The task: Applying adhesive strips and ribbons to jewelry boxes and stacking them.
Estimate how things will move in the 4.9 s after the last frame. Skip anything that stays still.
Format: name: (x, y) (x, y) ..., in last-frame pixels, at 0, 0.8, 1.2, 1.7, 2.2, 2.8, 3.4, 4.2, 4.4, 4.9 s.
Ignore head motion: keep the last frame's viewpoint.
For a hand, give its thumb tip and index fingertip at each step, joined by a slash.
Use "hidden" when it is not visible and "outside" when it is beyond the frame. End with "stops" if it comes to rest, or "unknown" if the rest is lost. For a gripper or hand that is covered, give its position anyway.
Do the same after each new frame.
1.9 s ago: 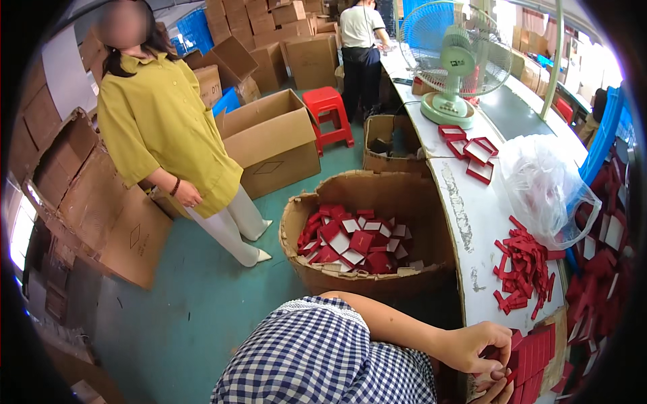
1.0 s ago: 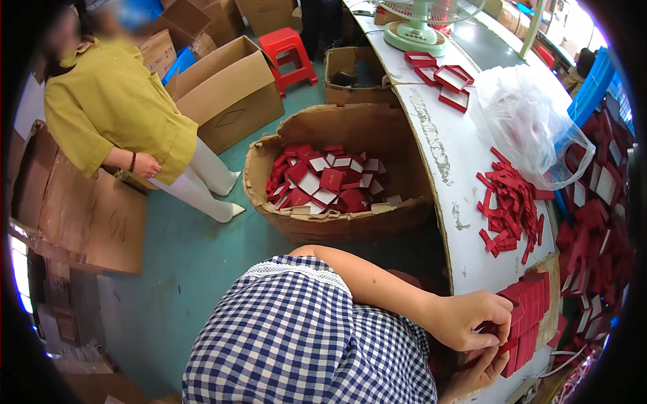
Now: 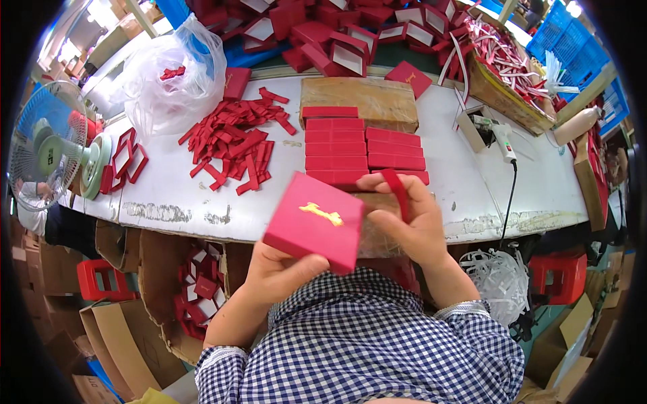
red jewelry box lid with gold lettering: (315, 220) (298, 207) (289, 207) (240, 204) (281, 224) (298, 245) (278, 229) (285, 221) (254, 219) (284, 231)
red adhesive ribbon strip: (397, 192) (354, 219) (342, 218) (333, 215) (325, 236) (330, 254) (317, 243) (350, 221) (328, 227) (327, 225)
left hand: (320, 257)/(330, 238) (302, 222)/(328, 205) (321, 231)/(327, 214) (266, 220)/(280, 210) (246, 234)/(275, 217) (247, 237)/(287, 218) (247, 248)/(266, 214) (252, 246)/(288, 206) (296, 243)/(281, 222) (252, 267)/(276, 212)
right hand: (378, 215)/(381, 193) (337, 227)/(345, 231) (337, 228)/(348, 226) (401, 221)/(405, 219) (370, 212)/(373, 224) (354, 242)/(355, 249) (361, 232)/(363, 233) (338, 230)/(361, 231) (346, 227)/(356, 222) (346, 206)/(350, 209)

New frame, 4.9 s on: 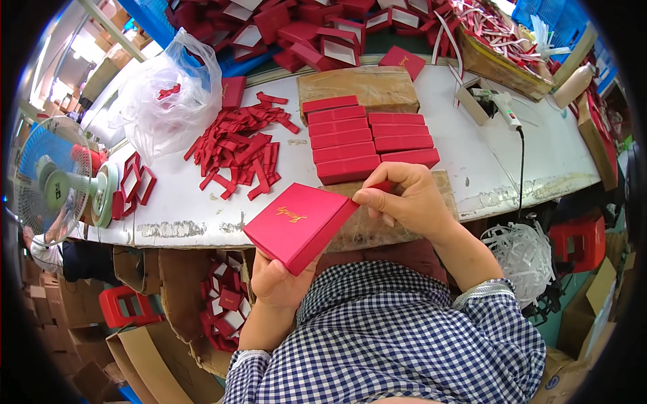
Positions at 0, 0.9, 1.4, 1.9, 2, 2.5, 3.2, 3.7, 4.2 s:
red jewelry box lid with gold lettering: (298, 225) (322, 272) (445, 61) (380, 111) (382, 111) (393, 108) stops
red jewelry box lid with gold lettering: (402, 62) (402, 62) (402, 62) (402, 62) (402, 62) (402, 65) (347, 184) (286, 203) (289, 185)
red adhesive ribbon strip: (342, 215) (346, 260) hidden hidden hidden hidden hidden hidden hidden
red adhesive ribbon strip: hidden hidden hidden hidden hidden hidden hidden (437, 38) (334, 69)
white backing paper strip: hidden hidden hidden hidden hidden hidden hidden (434, 38) (318, 67)
left hand: (271, 268)/(289, 210) (277, 282)/(328, 243) (352, 245)/(289, 154) (358, 190)/(314, 123) (357, 192)/(313, 125) (325, 217)/(257, 139) (334, 219)/(337, 162) (283, 221)/(259, 193) (323, 202)/(315, 172)
right hand: (358, 193)/(363, 197) (355, 266)/(346, 238) (455, 92)/(463, 71) (390, 101)/(386, 111) (386, 109)/(387, 122) (411, 79)/(412, 62) (401, 173)/(383, 126) (442, 44)/(443, 42) (398, 76)/(392, 73)

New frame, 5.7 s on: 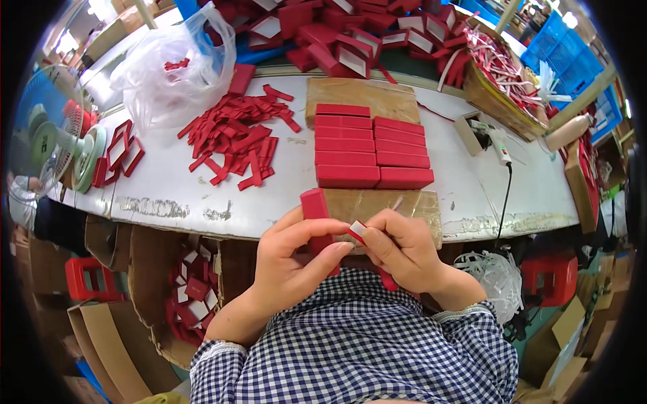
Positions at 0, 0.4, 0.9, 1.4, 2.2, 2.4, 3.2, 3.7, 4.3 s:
red jewelry box lid with gold lettering: (318, 227) (322, 223) (312, 220) (268, 214) (255, 251) (229, 249) (326, 241) (334, 232) (333, 238)
red adhesive ribbon strip: (372, 255) (354, 241) (357, 267) (345, 228) (303, 245) (358, 245) (365, 202) (371, 195) (368, 201)
white backing paper strip: (357, 229) (345, 230) (344, 240) (477, 257) hidden hidden hidden hidden hidden
left hand: (342, 245)/(343, 229) (338, 240)/(341, 234) (335, 248)/(338, 239) (239, 210)/(247, 198) (285, 262)/(284, 253) (256, 261)/(238, 242) (94, 155)/(92, 149) unknown
right hand: (366, 235)/(364, 240) (356, 233)/(359, 231) (356, 242)/(351, 232) (513, 265)/(514, 265) (316, 247)/(298, 231) (338, 229)/(332, 210) (350, 236)/(351, 203) (355, 232)/(355, 192) (355, 234)/(354, 196)

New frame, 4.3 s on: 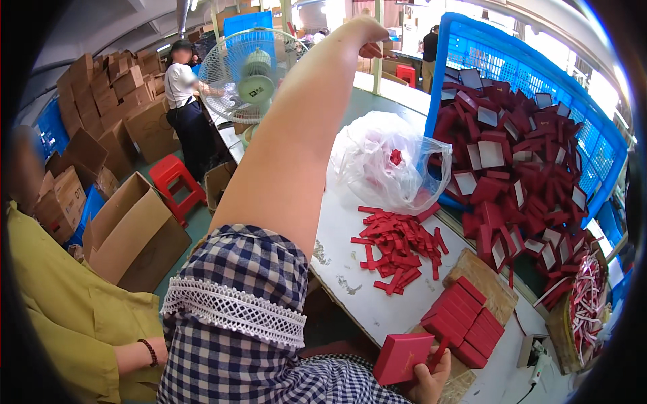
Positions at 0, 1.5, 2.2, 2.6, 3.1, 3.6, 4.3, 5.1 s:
left hand: (387, 43)/(362, 13) (118, 87)/(112, 94) (433, 47)/(424, 23) (412, 45)/(401, 14) (378, 42)/(362, 9) (360, 52)/(343, 16) (331, 58)/(312, 24) (60, 84)/(64, 100)

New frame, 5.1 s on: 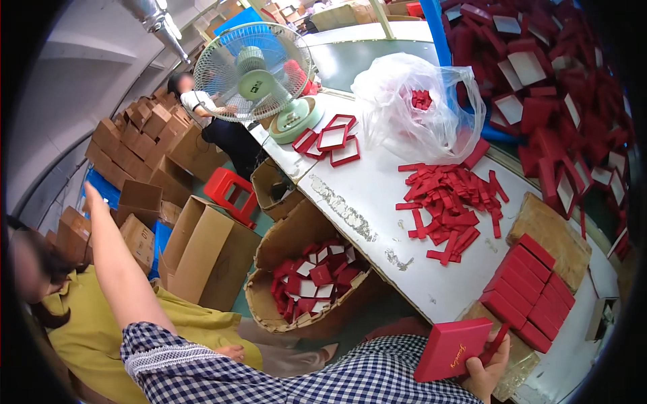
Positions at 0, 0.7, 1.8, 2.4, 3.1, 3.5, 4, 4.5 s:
red jewelry box lid with gold lettering: (453, 349) (464, 344) (465, 329) (460, 330) (449, 337) (447, 336) (449, 331) (445, 330)
red adhesive ribbon strip: (495, 343) (501, 337) (501, 329) (496, 328) (488, 337) (486, 339) (489, 333) (487, 334)
left hand: (87, 176)/(98, 183) outside (380, 340)/(411, 313) (391, 332)/(417, 308) stops
right hand: (474, 356)/(495, 334) (471, 358)/(500, 328) (475, 344)/(501, 313) (473, 342)/(497, 315) (463, 344)/(485, 327) (461, 345)/(484, 329) (460, 341)/(479, 325) (460, 340)/(479, 323)

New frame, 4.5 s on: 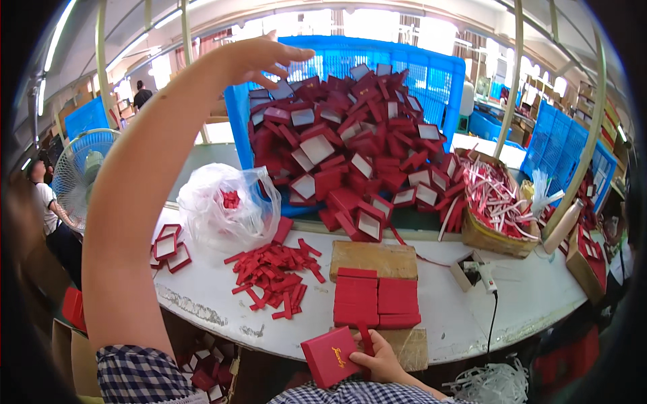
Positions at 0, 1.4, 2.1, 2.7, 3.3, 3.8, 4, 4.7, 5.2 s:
red jewelry box lid with gold lettering: (332, 356) (325, 356) (351, 346) (338, 358) (346, 350) stops
red adhesive ribbon strip: (366, 338) (361, 339) (378, 329) (366, 340) (374, 332) stops
left hand: (315, 57)/(276, 35) (324, 219)/(323, 151) (366, 174)/(348, 123) (65, 77)/(63, 91) (282, 366)/(281, 324) (290, 372)/(291, 348) (292, 374)/(293, 352) (296, 373)/(296, 353) (300, 372)/(303, 355)
right hand: (349, 353)/(354, 337) (344, 354)/(347, 335) (366, 347)/(369, 322) (358, 354)/(360, 333) (360, 351)/(363, 326) stops

